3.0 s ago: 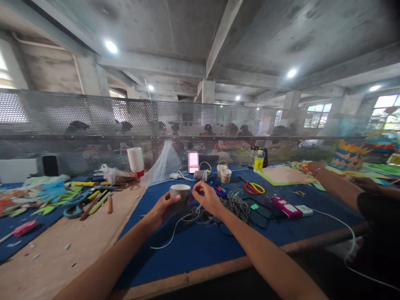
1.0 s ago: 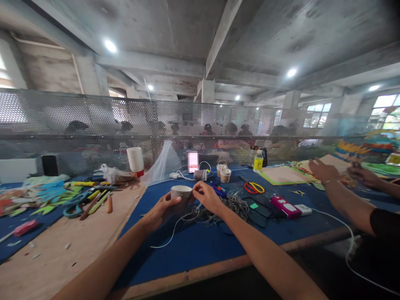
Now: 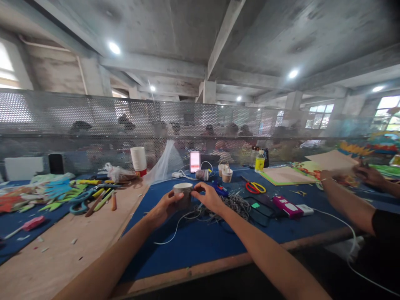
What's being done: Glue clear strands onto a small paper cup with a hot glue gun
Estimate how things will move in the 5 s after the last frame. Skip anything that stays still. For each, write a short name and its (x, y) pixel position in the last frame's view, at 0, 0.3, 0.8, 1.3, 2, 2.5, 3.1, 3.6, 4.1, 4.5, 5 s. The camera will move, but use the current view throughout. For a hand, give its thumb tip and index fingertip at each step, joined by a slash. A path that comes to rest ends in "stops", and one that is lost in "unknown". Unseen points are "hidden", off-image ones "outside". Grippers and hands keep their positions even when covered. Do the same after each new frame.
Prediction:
right hand: (190, 192)/(193, 191) (191, 191)/(193, 192) (192, 191)/(192, 194) (192, 190)/(193, 194) (193, 187)/(196, 190) (195, 186)/(197, 190) (188, 196)/(193, 187) (191, 192)/(192, 186) (193, 190)/(191, 188) (190, 194)/(190, 188) (192, 190)/(193, 186)

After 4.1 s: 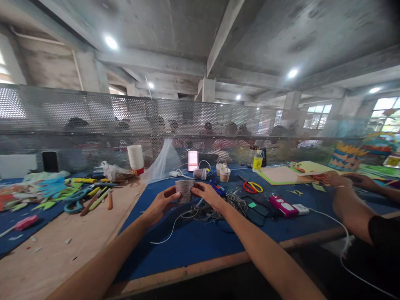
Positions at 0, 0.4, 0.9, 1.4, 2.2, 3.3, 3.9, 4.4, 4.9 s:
small yarn-wrapped paper cup: (184, 191) (182, 193) (181, 191) (180, 192) (179, 195) (172, 189) (169, 189) (176, 191) (180, 193)
left hand: (182, 194)/(185, 186) (183, 195)/(186, 187) (184, 196)/(186, 186) (184, 196)/(185, 187) (183, 193)/(187, 191) (172, 186)/(176, 183) (171, 184)/(174, 182) (180, 191)/(180, 185) (185, 195)/(184, 187)
right hand: (190, 189)/(188, 188) (187, 193)/(188, 187) (189, 189)/(190, 185) (191, 187)/(192, 189) (189, 190)/(190, 190) (198, 178)/(200, 187) (197, 182)/(200, 190) (188, 190)/(190, 190) (186, 192)/(189, 191)

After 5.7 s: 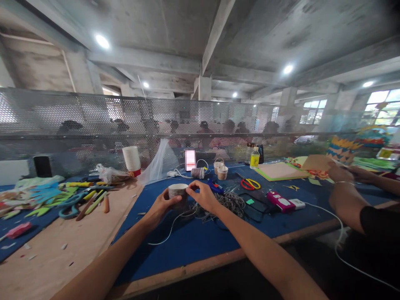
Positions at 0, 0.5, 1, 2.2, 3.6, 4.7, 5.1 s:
small yarn-wrapped paper cup: (178, 194) (177, 196) (176, 196) (163, 186) (160, 187) (167, 187) (168, 188)
red and yellow scissors: (248, 183) (248, 183) hidden (181, 204) (183, 210) (186, 207) (187, 207)
left hand: (182, 196)/(182, 188) (181, 193)/(179, 188) (179, 193)/(179, 189) (170, 184)/(161, 182) (168, 183)/(159, 183) (176, 188)/(164, 184) (176, 187)/(167, 184)
right hand: (187, 189)/(188, 191) (227, 173)/(226, 173) unknown

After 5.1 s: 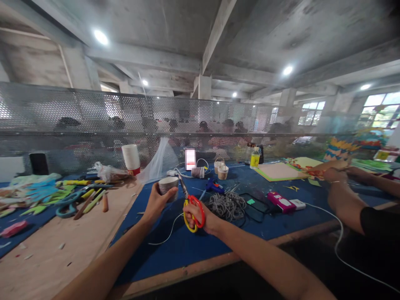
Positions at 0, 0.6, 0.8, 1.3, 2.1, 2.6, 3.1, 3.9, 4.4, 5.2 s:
small yarn-wrapped paper cup: (169, 187) (174, 190) (175, 193) (174, 193) (176, 193) stops
red and yellow scissors: (191, 207) (211, 190) (210, 191) (198, 195) (198, 196) (200, 196) (229, 176) (240, 185) (244, 187) (244, 187)
left hand: (177, 186)/(168, 183) (174, 186)/(181, 185) (172, 185)/(180, 185) (171, 184)/(178, 185) (174, 187)/(179, 186) (173, 186)/(180, 186) (177, 192)/(181, 184) (180, 197)/(180, 186) stops
right hand: (180, 207)/(189, 215) (202, 186)/(206, 190) (207, 189)/(207, 187) (201, 200)/(201, 189) (201, 200)/(202, 194) (202, 197)/(203, 192) (229, 178)/(233, 177) (242, 186)/(245, 184) (187, 189)/(190, 175) (185, 189)/(181, 182)

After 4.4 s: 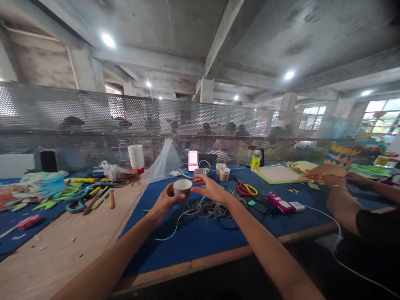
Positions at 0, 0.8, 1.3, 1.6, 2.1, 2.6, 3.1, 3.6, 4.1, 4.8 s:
small yarn-wrapped paper cup: (182, 189) (183, 191) (185, 189) (189, 188) (190, 187) (190, 187) (191, 185) (189, 187) (193, 185) (189, 188)
right hand: (192, 189)/(195, 176) (190, 188)/(186, 182) (183, 197)/(186, 181) (189, 188)/(189, 180) (195, 185)/(192, 178) (192, 190)/(189, 180) (196, 186)/(192, 179) (193, 190)/(190, 182) (197, 185)/(193, 181) (187, 195)/(189, 183)

